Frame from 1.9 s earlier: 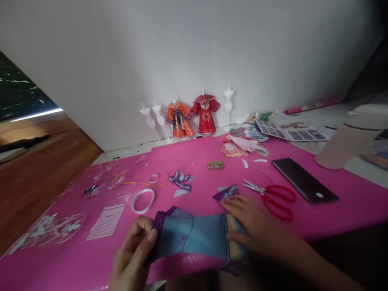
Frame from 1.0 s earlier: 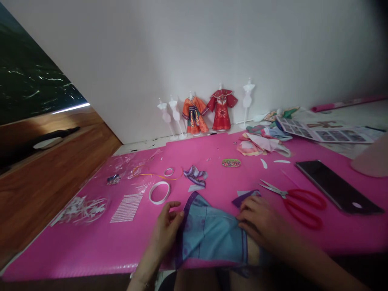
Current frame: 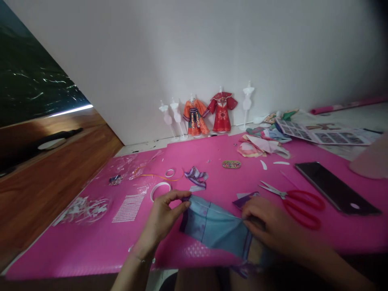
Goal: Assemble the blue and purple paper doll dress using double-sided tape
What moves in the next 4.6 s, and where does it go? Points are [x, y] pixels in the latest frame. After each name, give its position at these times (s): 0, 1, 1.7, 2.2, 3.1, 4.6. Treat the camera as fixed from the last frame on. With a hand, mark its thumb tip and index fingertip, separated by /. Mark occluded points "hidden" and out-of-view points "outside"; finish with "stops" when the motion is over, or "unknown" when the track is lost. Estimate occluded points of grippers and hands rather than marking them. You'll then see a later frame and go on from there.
blue and purple doll dress: [221, 229] [227, 224] [232, 221] [231, 222] [232, 213] [229, 209]
left hand: [190, 202]/[191, 195] [189, 203]/[187, 198] [185, 235]/[188, 240] [191, 238]/[192, 247] [195, 230]/[194, 237] [198, 245]/[202, 236]
right hand: [248, 220]/[246, 224] [242, 199]/[239, 202] [282, 235]/[287, 235] [272, 220]/[278, 227] [262, 199]/[267, 203] [251, 223]/[243, 216]

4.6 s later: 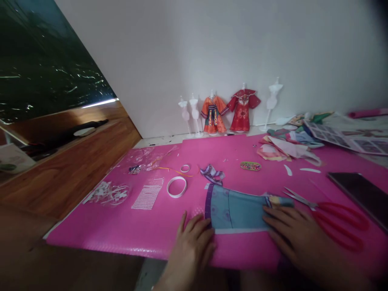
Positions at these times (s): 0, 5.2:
blue and purple doll dress: [249, 211] [246, 192]
red-handled scissors: [327, 216] outside
right hand: [273, 229]/[262, 220] outside/[303, 285]

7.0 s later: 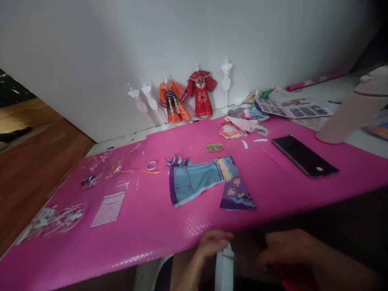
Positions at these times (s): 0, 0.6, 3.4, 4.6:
large white double-sided tape roll: [224, 271] [225, 273] [133, 197] [133, 197]
red-handled scissors: [286, 274] [286, 277] [273, 268] [272, 181]
small piece of white tape: hidden hidden [224, 246] [200, 234]
left hand: outside/[223, 248] outside/[225, 251] [217, 246]/[220, 246] [195, 235]/[192, 242]
right hand: outside/[260, 277] outside/[261, 266] [272, 265]/[249, 249] [274, 187]/[270, 172]

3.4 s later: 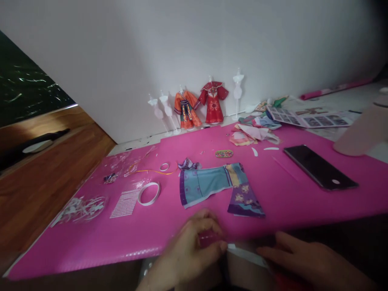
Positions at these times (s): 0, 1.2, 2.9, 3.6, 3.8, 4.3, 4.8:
red-handled scissors: [280, 275] [282, 190] [275, 184] stops
small piece of white tape: [231, 247] [208, 234] hidden [188, 203] stops
left hand: [224, 245]/[226, 246] [203, 234]/[200, 240] [195, 232]/[199, 232] [187, 229]/[189, 220] [190, 230]/[190, 217] stops
right hand: [280, 274]/[256, 253] [284, 196]/[281, 180] [214, 225]/[211, 235] [194, 199]/[194, 205] stops

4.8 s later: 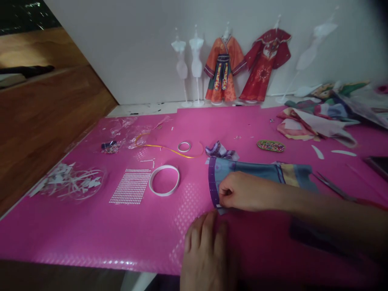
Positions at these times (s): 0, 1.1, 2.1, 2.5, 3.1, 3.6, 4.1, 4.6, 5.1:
blue and purple doll dress: [262, 172] [262, 172] [262, 172] [262, 172] [262, 172] [262, 172] [262, 172] [262, 172] [265, 180]
left hand: [226, 246]/[226, 223] [225, 244]/[225, 222] [225, 244]/[225, 220] [222, 240]/[223, 217] [223, 238]/[225, 219] [219, 233]/[220, 212] [217, 224]/[213, 202] [229, 215]/[226, 211] [263, 237]/[264, 234]
right hand: [228, 202]/[231, 209] [229, 203]/[232, 210] [225, 202]/[228, 210] [216, 204]/[222, 202] [231, 200]/[222, 200] [223, 218]/[222, 223] [282, 209]/[256, 195] [366, 229]/[340, 221] [342, 237]/[353, 250]

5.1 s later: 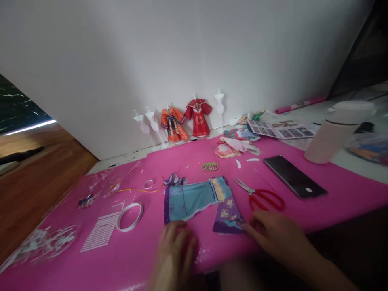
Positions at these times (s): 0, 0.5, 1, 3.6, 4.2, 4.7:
left hand: [190, 239]/[195, 238] [222, 256]/[226, 236] [224, 259]/[229, 239] [182, 243]/[182, 229] [177, 247]/[177, 232] [180, 244]/[182, 227]
right hand: [245, 223]/[255, 231] [250, 222]/[253, 233] [247, 227]/[246, 232] [220, 229]/[207, 210] [221, 225]/[210, 213] [214, 237]/[199, 226]

